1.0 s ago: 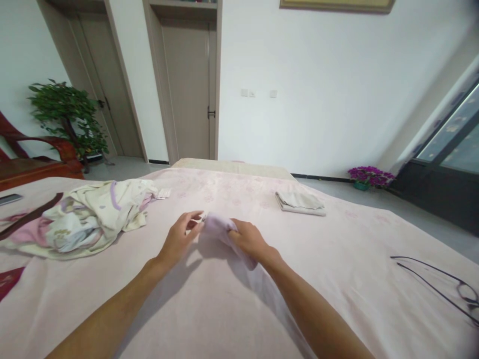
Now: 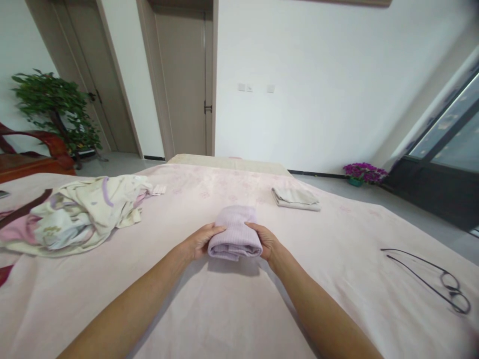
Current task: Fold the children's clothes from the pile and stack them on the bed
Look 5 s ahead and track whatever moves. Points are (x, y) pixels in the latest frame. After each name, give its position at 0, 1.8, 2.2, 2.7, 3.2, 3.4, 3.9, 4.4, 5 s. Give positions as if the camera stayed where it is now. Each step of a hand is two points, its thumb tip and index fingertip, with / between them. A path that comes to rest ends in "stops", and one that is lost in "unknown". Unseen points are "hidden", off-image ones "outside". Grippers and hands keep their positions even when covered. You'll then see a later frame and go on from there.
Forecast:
lilac ribbed child's top: (235, 233) (301, 192) (305, 193) (303, 195) (297, 196) (304, 194) stops
right hand: (245, 226)/(238, 222) (311, 199)/(312, 193) (283, 186)/(285, 181) (292, 183)/(292, 183) (297, 187)/(303, 184) (283, 188)/(285, 184) (263, 204)/(265, 196) (247, 232)/(248, 221) (249, 232)/(248, 222)

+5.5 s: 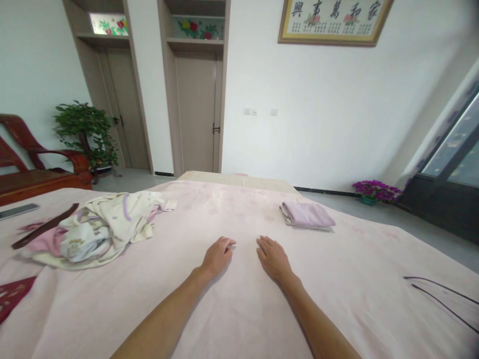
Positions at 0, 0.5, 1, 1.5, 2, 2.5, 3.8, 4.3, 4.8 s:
cream patterned long-sleeve shirt with purple collar: (123, 220) (123, 220) (118, 212) (221, 254) (229, 258) (228, 258) (256, 238) (244, 273) (245, 270)
left hand: (228, 250)/(236, 245) (151, 215)/(150, 201) (127, 212)/(133, 202) (232, 257)/(238, 244) (222, 270)/(225, 258) (208, 245)/(211, 242) unknown
right hand: (260, 249)/(258, 241) (261, 249)/(258, 241) (261, 248)/(259, 240) (264, 248)/(260, 241) (263, 250)/(259, 240) (276, 250)/(268, 247) (326, 175)/(320, 179) (266, 210)/(266, 213) (294, 238)/(298, 241)

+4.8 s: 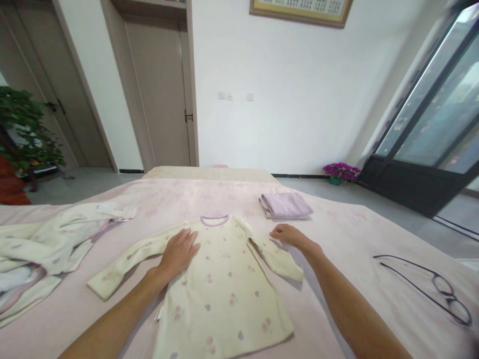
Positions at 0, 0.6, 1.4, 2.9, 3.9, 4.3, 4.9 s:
left hand: (198, 244)/(199, 235) (197, 245)/(196, 233) (197, 246)/(197, 233) (197, 245)/(197, 233) (123, 239)/(123, 236) unknown
right hand: (274, 234)/(278, 237) (297, 227)/(298, 226) (263, 249)/(260, 235) (239, 233)/(242, 225) (241, 232)/(245, 221) stops

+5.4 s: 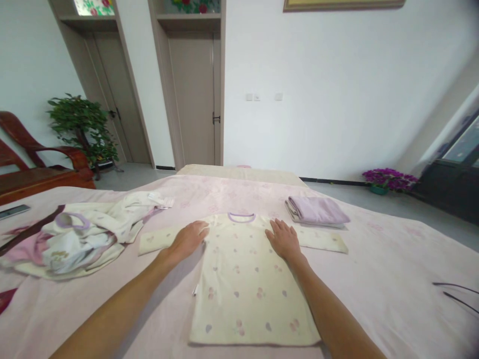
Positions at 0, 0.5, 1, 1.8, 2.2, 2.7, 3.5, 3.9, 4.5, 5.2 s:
cream patterned long-sleeve shirt with purple collar: (248, 274) (248, 274) (248, 274) (248, 274) (248, 274) (248, 274) (248, 274) (246, 276) (244, 260) (244, 259)
left hand: (208, 229)/(209, 227) (233, 229)/(228, 217) (233, 228)/(228, 216) (244, 268)/(242, 249) (226, 291)/(231, 267) (248, 330)/(248, 292) (197, 234)/(200, 233) (200, 222)/(198, 218) (202, 207)/(201, 208) (228, 245)/(223, 232)
right hand: (269, 232)/(272, 222) (269, 232)/(272, 222) (255, 229)/(255, 221) (254, 259)/(260, 242) (278, 276)/(277, 255) (257, 305)/(259, 273) (291, 240)/(290, 247) (276, 219)/(274, 220) (269, 210)/(270, 212) (258, 238)/(263, 228)

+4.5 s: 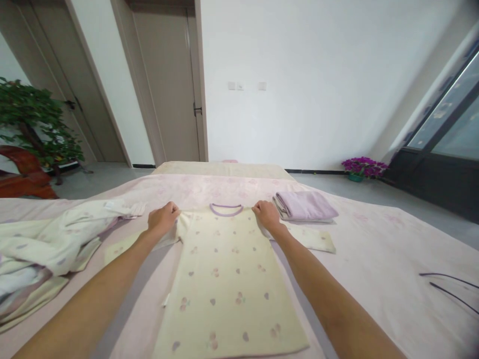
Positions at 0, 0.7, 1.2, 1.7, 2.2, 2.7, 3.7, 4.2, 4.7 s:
left hand: (178, 213)/(176, 214) (209, 258)/(203, 242) (212, 313)/(213, 280) (212, 314)/(212, 281) (212, 314)/(212, 281) (212, 316)/(212, 281) (121, 256)/(127, 252) (186, 236)/(190, 227) (153, 244)/(154, 230)
right hand: (255, 210)/(257, 212) (244, 246)/(249, 231) (247, 289)/(247, 263) (337, 244)/(345, 241) (333, 239)/(332, 231) (296, 241)/(303, 230) (222, 271)/(227, 250) stops

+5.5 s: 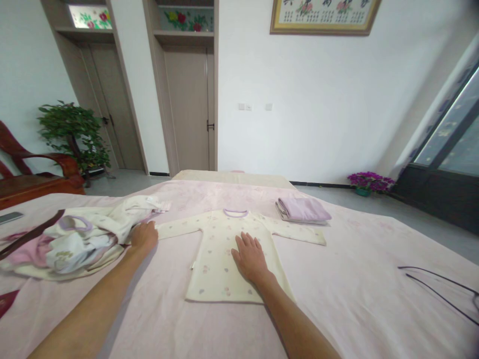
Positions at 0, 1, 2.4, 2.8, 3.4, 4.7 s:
cream patterned long-sleeve shirt with purple collar: (234, 253) (239, 254) (247, 251) (247, 251) (247, 250) (250, 255)
left hand: (155, 232)/(155, 228) (195, 267)/(191, 270) (228, 220)/(229, 223) (223, 218)/(224, 220) (221, 217)/(218, 215) (233, 225)/(226, 214)
right hand: (235, 251)/(237, 238) (240, 250)/(238, 252) (232, 249)/(221, 248) (228, 263)/(220, 262) (227, 273)/(221, 271) (230, 296)/(226, 290)

